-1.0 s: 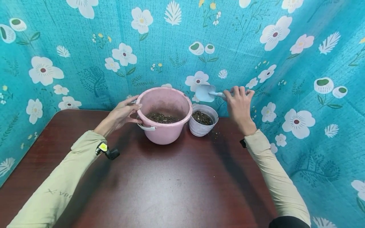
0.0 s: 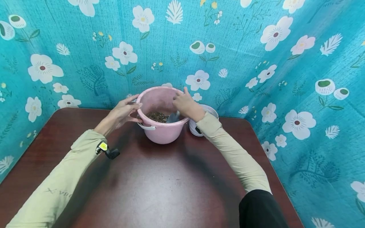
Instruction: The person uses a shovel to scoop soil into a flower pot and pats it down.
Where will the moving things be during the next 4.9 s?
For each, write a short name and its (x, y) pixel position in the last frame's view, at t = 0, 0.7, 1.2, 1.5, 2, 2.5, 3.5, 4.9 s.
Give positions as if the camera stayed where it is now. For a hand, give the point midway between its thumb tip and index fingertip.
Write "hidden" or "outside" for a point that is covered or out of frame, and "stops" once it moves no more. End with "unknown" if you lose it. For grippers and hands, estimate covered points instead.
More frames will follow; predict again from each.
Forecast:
small light blue shovel: (174, 117) (167, 118) (163, 114) (164, 112) (169, 107) (172, 102) (192, 96) (222, 106)
right hand: (180, 110) (173, 115) (170, 110) (172, 107) (178, 104) (183, 100) (204, 95) (234, 107)

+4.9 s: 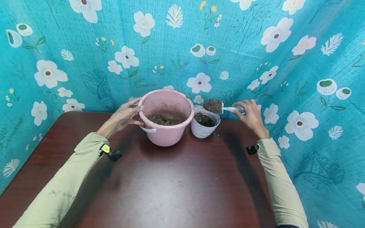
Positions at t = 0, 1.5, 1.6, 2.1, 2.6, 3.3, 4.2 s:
small light blue shovel: (223, 108) (213, 99) (210, 97) (185, 101) (174, 108) (163, 116) (163, 121)
right hand: (236, 109) (230, 99) (228, 98) (199, 96) (185, 101) (170, 111) (170, 113)

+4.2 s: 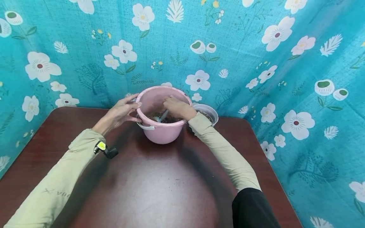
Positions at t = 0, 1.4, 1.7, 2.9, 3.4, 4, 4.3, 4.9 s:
small light blue shovel: (161, 118) (168, 103) (170, 101) (205, 96) (218, 99) (220, 108) (217, 104) (217, 97)
right hand: (169, 111) (178, 102) (182, 100) (219, 98) (230, 101) (233, 108) (233, 103) (233, 96)

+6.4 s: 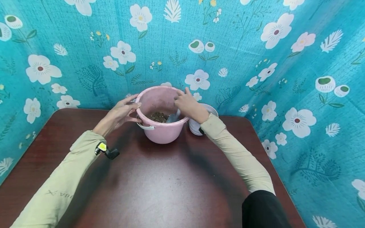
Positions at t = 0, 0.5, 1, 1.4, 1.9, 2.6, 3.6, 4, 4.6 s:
small light blue shovel: (175, 117) (172, 117) (162, 113) (162, 107) (163, 102) (174, 97) (204, 94) (215, 95) (220, 103)
right hand: (181, 106) (173, 118) (172, 110) (172, 104) (175, 100) (187, 96) (218, 94) (229, 95) (233, 98)

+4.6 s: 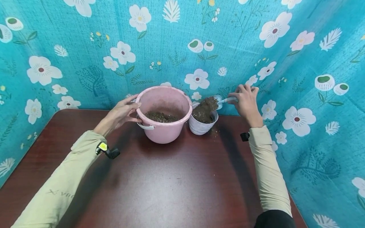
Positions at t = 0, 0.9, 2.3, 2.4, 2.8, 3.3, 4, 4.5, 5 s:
small light blue shovel: (219, 102) (217, 94) (170, 111) (169, 111) (160, 113) (159, 116) (162, 109) (165, 104) (172, 101)
right hand: (232, 97) (230, 90) (178, 101) (175, 101) (166, 108) (166, 112) (172, 105) (177, 101) (185, 98)

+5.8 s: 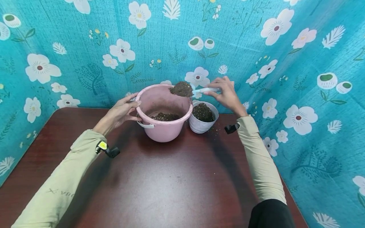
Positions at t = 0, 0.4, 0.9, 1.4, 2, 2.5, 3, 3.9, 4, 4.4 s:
small light blue shovel: (194, 92) (212, 91) (222, 99) (221, 99) (215, 114) (216, 114) (210, 111) (219, 110) (219, 112) (217, 95)
right hand: (208, 91) (226, 91) (236, 97) (235, 94) (227, 112) (227, 112) (221, 112) (232, 105) (232, 104) (229, 92)

